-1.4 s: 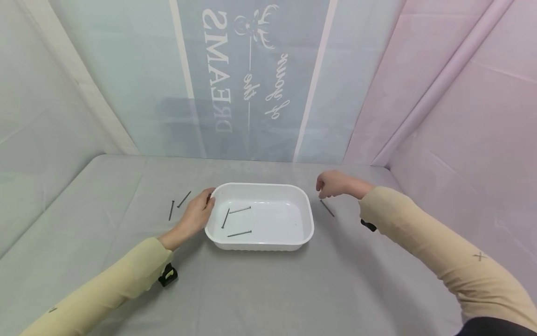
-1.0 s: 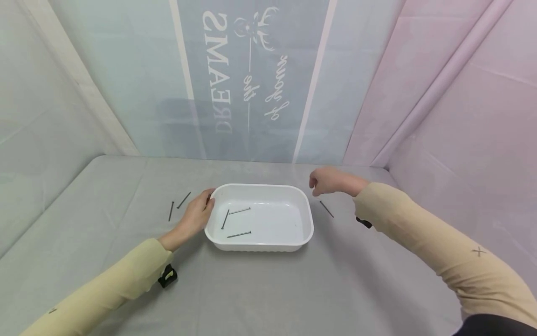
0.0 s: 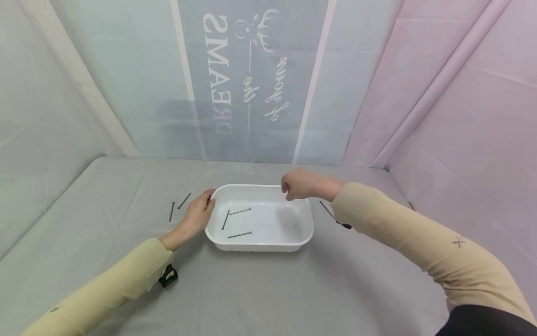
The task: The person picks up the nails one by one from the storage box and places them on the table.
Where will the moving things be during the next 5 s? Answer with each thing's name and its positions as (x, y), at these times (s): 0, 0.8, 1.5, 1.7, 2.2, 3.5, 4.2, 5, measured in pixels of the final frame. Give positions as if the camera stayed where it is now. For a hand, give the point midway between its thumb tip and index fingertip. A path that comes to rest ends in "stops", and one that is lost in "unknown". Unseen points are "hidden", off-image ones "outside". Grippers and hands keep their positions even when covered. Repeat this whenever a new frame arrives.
long dark metal nail: (239, 235) (239, 235) (239, 235) (239, 235) (239, 235) (239, 235) (237, 234) (241, 223)
right hand: (290, 197) (267, 206) (254, 217) (252, 219) (243, 227) (241, 232) (243, 233) (248, 225)

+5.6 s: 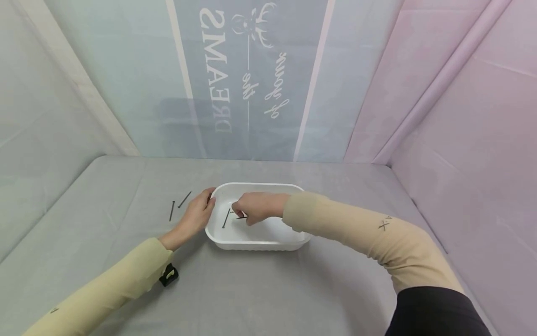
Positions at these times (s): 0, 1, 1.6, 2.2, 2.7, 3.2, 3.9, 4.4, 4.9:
long dark metal nail: (244, 217) (255, 204) (263, 199) (273, 195) (277, 191) (284, 189) (298, 180) (306, 177) (312, 172)
right hand: (249, 220) (262, 206) (269, 200) (279, 195) (283, 192) (290, 190) (303, 182) (310, 178) (316, 172)

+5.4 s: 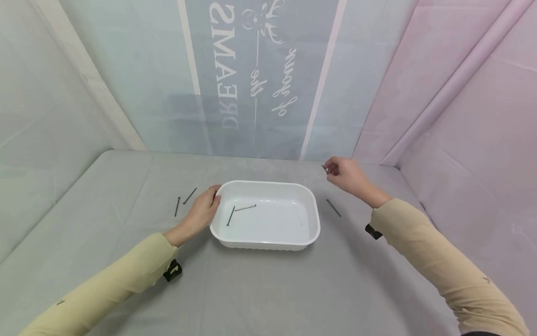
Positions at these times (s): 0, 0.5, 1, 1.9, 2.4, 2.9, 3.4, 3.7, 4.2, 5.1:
long dark metal nail: (327, 173) (336, 179) (341, 180) (343, 186) (342, 192) stops
right hand: (333, 172) (342, 172) (348, 175) (349, 184) (348, 190) (346, 193) (348, 192) (345, 188) (334, 180) (319, 178)

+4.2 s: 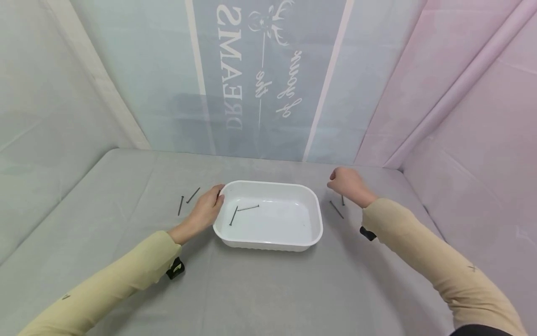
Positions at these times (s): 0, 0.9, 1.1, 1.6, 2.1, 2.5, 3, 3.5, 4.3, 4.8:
right hand: (337, 182) (323, 180) (315, 180) (300, 182) (287, 181) (279, 182) (271, 185) (258, 192) (251, 205) (251, 208)

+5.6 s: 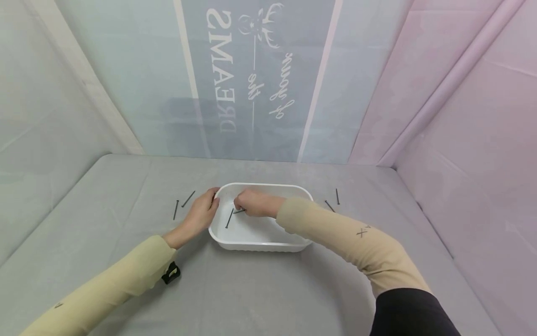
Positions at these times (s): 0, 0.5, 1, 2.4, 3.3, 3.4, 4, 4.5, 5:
long dark metal nail: (242, 211) (243, 213) (243, 211) (255, 201) (266, 192) (267, 190) (279, 185) (288, 184) (301, 183)
right hand: (246, 212) (247, 213) (249, 212) (261, 202) (271, 194) (272, 193) (283, 187) (291, 185) (304, 185)

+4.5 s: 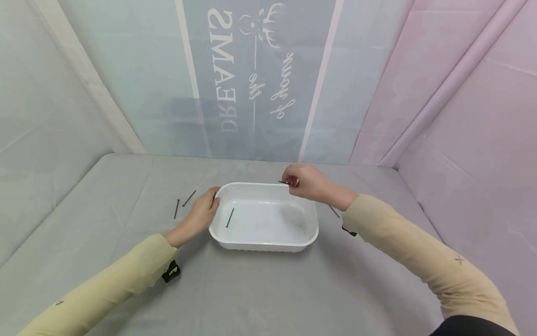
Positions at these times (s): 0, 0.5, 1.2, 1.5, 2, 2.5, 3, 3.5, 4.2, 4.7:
long dark metal nail: (288, 184) (301, 182) (319, 184) (325, 185) (334, 188) (342, 195) (349, 204) (349, 212) (347, 218) (346, 221)
right hand: (291, 185) (304, 185) (324, 187) (330, 188) (339, 190) (347, 197) (354, 203) (354, 211) (353, 218) (352, 220)

